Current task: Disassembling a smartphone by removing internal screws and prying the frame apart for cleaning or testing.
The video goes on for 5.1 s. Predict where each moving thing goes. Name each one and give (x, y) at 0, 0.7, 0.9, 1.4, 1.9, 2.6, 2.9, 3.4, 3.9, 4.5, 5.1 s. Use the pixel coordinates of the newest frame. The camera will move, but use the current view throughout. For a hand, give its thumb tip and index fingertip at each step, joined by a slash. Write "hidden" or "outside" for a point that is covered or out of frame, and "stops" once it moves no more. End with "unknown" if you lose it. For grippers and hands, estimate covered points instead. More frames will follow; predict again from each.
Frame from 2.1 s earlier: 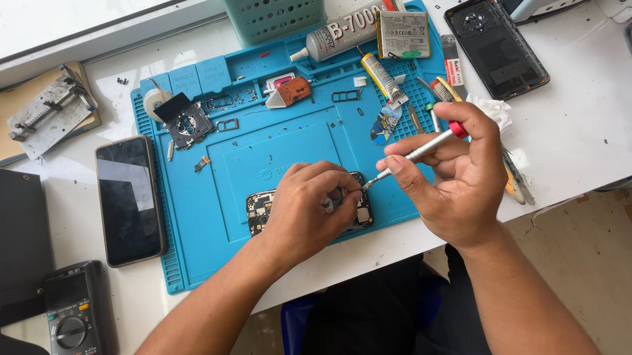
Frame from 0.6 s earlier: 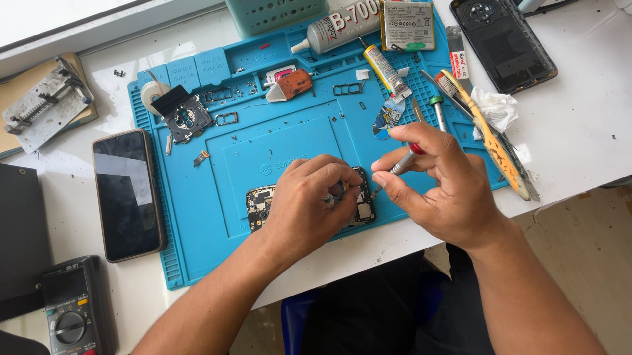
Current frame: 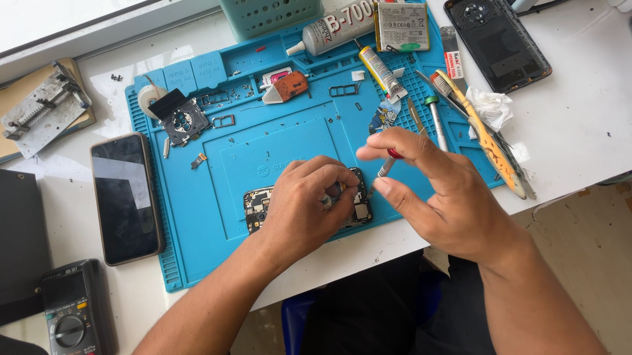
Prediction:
red-capped silver screwdriver: (387, 166) (383, 158) (375, 171) (372, 171) (375, 175) (385, 158) (371, 169) (373, 175) (376, 169) (382, 165) (385, 166)
right hand: (379, 186)/(371, 138) (361, 184)/(372, 136) (373, 190)/(357, 146) (369, 187)/(354, 147) (373, 190)/(360, 149) (353, 179)/(369, 142) (367, 184)/(354, 149) (363, 194)/(355, 151) (371, 186)/(362, 146) (366, 182)/(369, 140) (370, 186)/(371, 142)

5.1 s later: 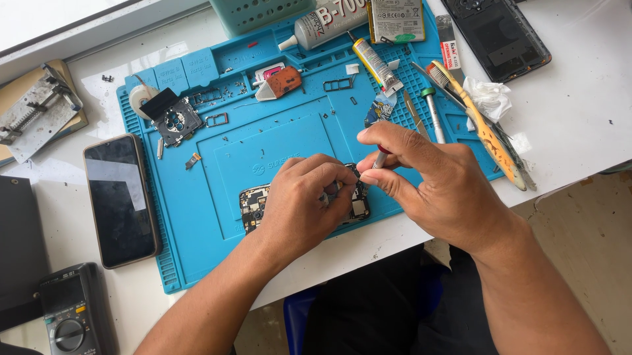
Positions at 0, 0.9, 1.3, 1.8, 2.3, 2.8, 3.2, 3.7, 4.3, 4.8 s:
red-capped silver screwdriver: (379, 161) (383, 158) (383, 154) (388, 158) (389, 168) (392, 169) (397, 169) (396, 167) (400, 163) (400, 164)
left hand: (353, 184)/(353, 183) (353, 183)/(354, 184) (352, 182)/(352, 184) (326, 158)/(324, 162) (273, 127)/(272, 131) (316, 181)/(304, 167) (311, 172)/(309, 172) (329, 222)/(317, 168) (328, 222)/(335, 165) (331, 225)/(329, 165)
right hand: (364, 182)/(363, 137) (367, 180)/(369, 131) (365, 173)/(370, 129) (370, 175)/(379, 127) (378, 176)/(389, 133) (383, 178)/(396, 131) (387, 179)/(404, 130) (385, 176)/(403, 124) stops

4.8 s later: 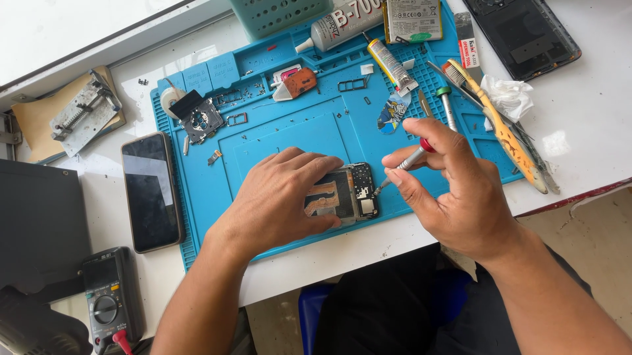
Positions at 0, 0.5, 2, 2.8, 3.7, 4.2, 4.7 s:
red-capped silver screwdriver: (406, 165) (405, 165) (416, 158) (418, 155) (430, 153) (420, 134) (418, 131)
opened smartphone frame: (318, 199) (318, 199) (329, 196) (329, 197) (331, 199) stops
left hand: (339, 223)/(339, 164) (339, 229)/(343, 166) (332, 165)/(332, 164) (333, 169)/(329, 167) (347, 239)/(330, 172) (343, 245)/(330, 175) (344, 246)/(331, 181)
right hand: (395, 178)/(409, 125) (394, 178)/(410, 124) (414, 154)/(431, 100) (415, 152)/(431, 99) (416, 160)/(436, 115) (418, 138)/(424, 116) (415, 139)/(423, 114)

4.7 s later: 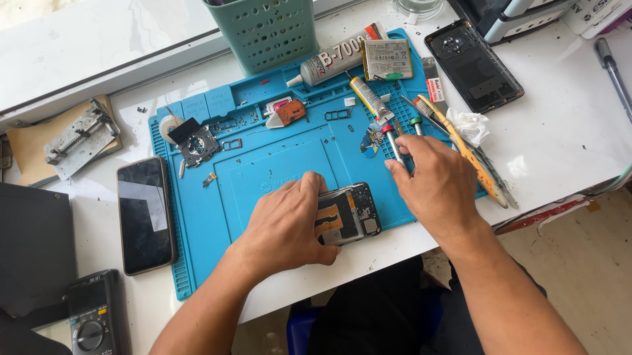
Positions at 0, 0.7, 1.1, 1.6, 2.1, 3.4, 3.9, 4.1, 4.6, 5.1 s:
opened smartphone frame: (325, 217) (333, 196) (334, 145) (336, 143) (281, 182) (310, 182) (326, 183) (326, 181) (325, 183) (317, 187)
smartphone display panel: hidden hidden hidden hidden (273, 183) (322, 180) (339, 184) (338, 182) (343, 183) (344, 187)
left hand: (334, 260)/(320, 199) (333, 218)/(334, 171) (336, 184)/(274, 131) (324, 177)/(268, 137) (271, 161)/(303, 143) (308, 194)/(328, 146) (327, 221)/(333, 143) (325, 213)/(334, 145) (325, 211)/(336, 145) (307, 190)/(337, 150)
right hand: (394, 161)/(400, 139) (365, 204)/(362, 201) (367, 177)/(369, 171) (363, 167)/(361, 177) (321, 212)/(308, 201) (312, 243)/(326, 165) (317, 242)/(335, 159) (318, 240)/(336, 158) (319, 241)/(335, 155) (327, 237)/(334, 158)

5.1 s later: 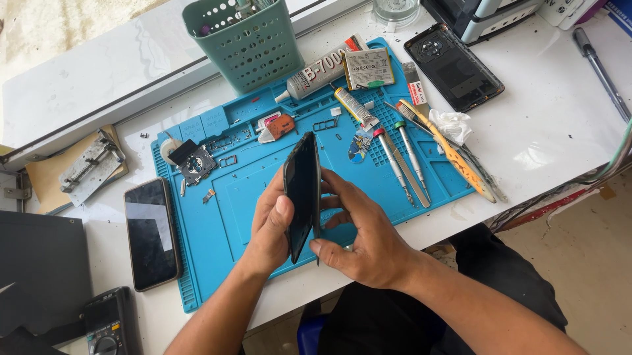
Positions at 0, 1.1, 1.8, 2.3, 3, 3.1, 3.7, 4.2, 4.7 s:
opened smartphone frame: (298, 197) (270, 190) (271, 190) (269, 191) (271, 191) stops
smartphone display panel: (317, 195) (344, 161) (511, 118) (539, 118) (508, 127) stops
yellow toothbrush: (447, 149) (447, 149) (447, 149) (447, 149) (447, 149) (447, 149) (419, 148) (416, 156) (414, 148)
left hand: (286, 201)/(318, 160) (229, 167)/(284, 145) (233, 168)/(284, 147) (231, 167)/(286, 147) (233, 166)/(289, 147) (234, 167)/(291, 147) (238, 167)/(293, 148) (233, 167)/(292, 148) (231, 167)/(292, 147)
right hand: (312, 243)/(315, 168) (383, 160)/(374, 139) (555, 117)/(564, 92) (589, 128)/(590, 99) (505, 132)/(509, 113) (462, 146)/(463, 134) (452, 146)/(453, 154) (450, 142)/(458, 157) (494, 121)/(491, 141)

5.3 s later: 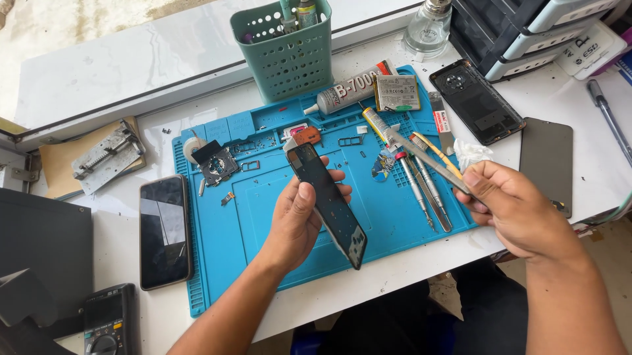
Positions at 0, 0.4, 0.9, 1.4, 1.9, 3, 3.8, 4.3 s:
opened smartphone frame: (327, 204) (331, 203) (338, 205) (340, 200) (336, 217) stops
silver metal tweezers: (442, 171) (421, 196) (407, 211) (478, 200) (445, 256) (422, 268) (420, 266) (432, 272)
left hand: (305, 186)/(327, 162) (336, 209)/(325, 160) (361, 240)/(344, 171) (368, 240)/(342, 177) (364, 245)/(338, 189) (371, 243)/(340, 192) (367, 231)/(337, 185) (366, 237)/(341, 188)
right hand: (467, 174)/(469, 191) (436, 210)/(428, 203) (416, 228)/(407, 220) (425, 212)/(436, 209) (404, 242)/(410, 238) (394, 243)/(397, 243) (396, 238)/(399, 243) (401, 251)/(401, 247)

